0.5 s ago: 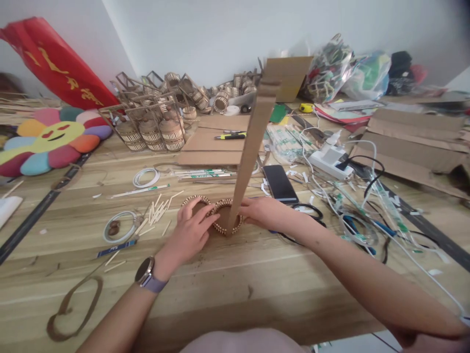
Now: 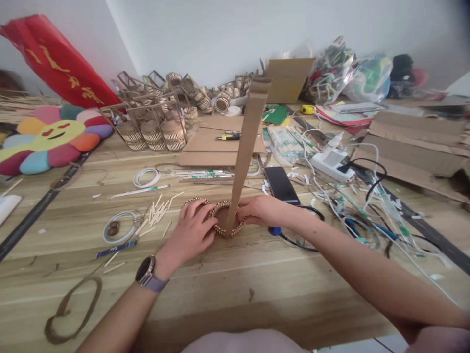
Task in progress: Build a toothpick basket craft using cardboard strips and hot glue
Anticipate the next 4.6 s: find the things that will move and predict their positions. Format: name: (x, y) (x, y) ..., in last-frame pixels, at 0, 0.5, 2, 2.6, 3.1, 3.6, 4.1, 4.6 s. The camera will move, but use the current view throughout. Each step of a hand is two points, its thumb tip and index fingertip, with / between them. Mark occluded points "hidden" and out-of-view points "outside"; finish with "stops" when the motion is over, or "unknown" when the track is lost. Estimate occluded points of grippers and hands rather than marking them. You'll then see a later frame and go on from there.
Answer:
toothpick basket with cardboard handle strip: (227, 219) (227, 220) (226, 224) (226, 224) (226, 224) (226, 224) (225, 230) (226, 229)
round woven toothpick basket: (195, 211) (196, 212) (193, 219) (204, 197) (229, 207) stops
left hand: (211, 227)/(216, 224) (210, 226)/(217, 223) (164, 222)/(172, 229) (164, 221)/(163, 246) (190, 224)/(189, 240) (200, 232)/(190, 247) (221, 241)/(211, 206) (233, 243)/(212, 197)

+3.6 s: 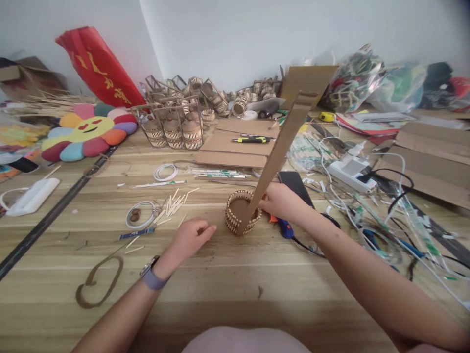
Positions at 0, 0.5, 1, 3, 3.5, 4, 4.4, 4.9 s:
toothpick basket with cardboard handle strip: (241, 224) (239, 226) (241, 225) (240, 226) (240, 227) (241, 229) (241, 229) (247, 233)
left hand: (214, 226)/(204, 239) (233, 238)/(225, 203) (245, 240)/(227, 195) (260, 234)/(279, 221) unknown

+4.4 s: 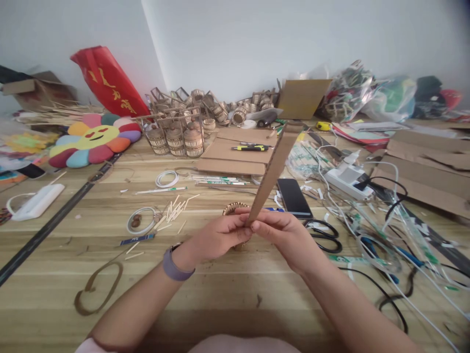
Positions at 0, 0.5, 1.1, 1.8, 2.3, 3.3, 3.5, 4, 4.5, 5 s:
toothpick basket with cardboard handle strip: (237, 233) (242, 236) (240, 235) (239, 232) (239, 231) (242, 239) (237, 239) (221, 248) stops
round woven toothpick basket: (236, 210) (236, 210) (236, 210) (236, 210) (236, 210) (243, 227) (237, 228) (221, 237) stops
left hand: (256, 230)/(267, 228) (251, 221)/(258, 219) (253, 219)/(256, 221) (251, 218)/(250, 224) (250, 220)/(251, 226) (243, 211)/(239, 228) (235, 212)/(229, 228) (209, 217)/(201, 232) (209, 220)/(201, 230) (210, 215)/(203, 228)
right hand: (251, 224)/(241, 217) (249, 224)/(239, 223) (249, 222)/(245, 223) (252, 216)/(255, 227) (249, 215)/(256, 226) (251, 223)/(247, 221) (251, 235)/(245, 230) (227, 255)/(226, 255) (257, 198)/(260, 201) (249, 210)/(264, 222)

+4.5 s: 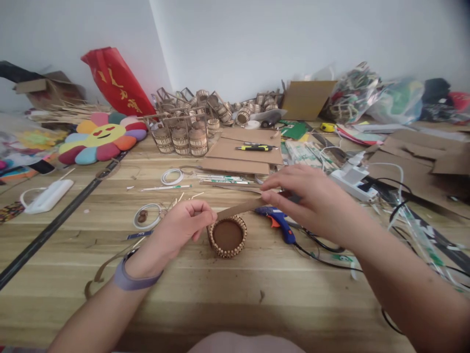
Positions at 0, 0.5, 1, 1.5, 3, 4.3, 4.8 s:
toothpick basket with cardboard handle strip: (228, 243) (229, 243) (229, 242) (230, 244) (231, 243) (222, 240) (224, 232)
round woven toothpick basket: (228, 233) (228, 233) (228, 233) (228, 233) (228, 233) (228, 233) (223, 225)
left hand: (215, 215)/(208, 224) (217, 210)/(210, 223) (215, 211)/(203, 230) (256, 207)/(243, 221) (258, 212)/(246, 223) (205, 209)/(209, 207) (239, 237)/(236, 231)
right hand: (263, 194)/(265, 198) (255, 206)/(268, 218) (250, 210)/(266, 221) (252, 212)/(265, 221) (255, 210)/(257, 215) (243, 224)/(247, 220) (241, 228)/(245, 224)

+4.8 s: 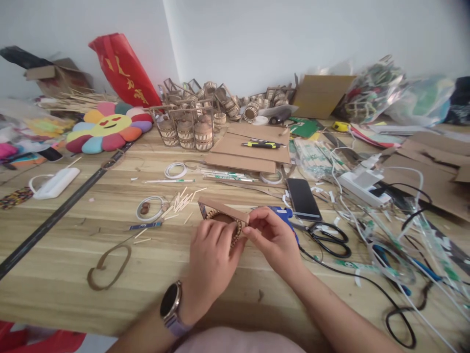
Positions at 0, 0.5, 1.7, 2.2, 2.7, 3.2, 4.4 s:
blue-printed cardboard strip: (242, 186) (244, 187) (274, 105) (324, 134) (297, 174) (303, 186) (267, 188)
left hand: (241, 236)/(238, 229) (242, 231)/(241, 241) (243, 229)/(242, 237) (248, 229)/(247, 234) (248, 233)/(244, 237) (250, 238)/(249, 235) (244, 233)/(247, 237)
right hand: (244, 227)/(248, 223) (259, 198)/(255, 202) (270, 200)/(269, 196) (250, 238)/(248, 237) (244, 246)/(241, 244) (244, 249)/(240, 246) (244, 248)/(235, 241)

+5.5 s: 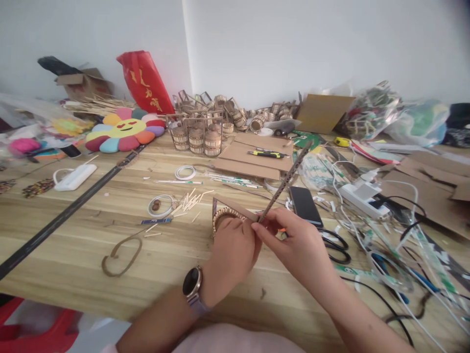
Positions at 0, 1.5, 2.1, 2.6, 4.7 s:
toothpick basket with cardboard handle strip: (229, 226) (230, 233) (227, 236) (237, 237) (235, 238)
round woven toothpick basket: (228, 220) (232, 222) (227, 228) (237, 229) (236, 228)
blue-printed cardboard strip: (283, 184) (287, 175) (287, 180) (283, 184) (280, 181)
left hand: (254, 232)/(253, 235) (231, 244)/(220, 209) (222, 225)/(213, 202) (255, 214)/(257, 212) (233, 244)/(220, 214)
right hand: (258, 221)/(261, 231) (257, 214)/(263, 221) (261, 215)/(267, 225) (260, 217)/(268, 231) (262, 213)/(269, 224)

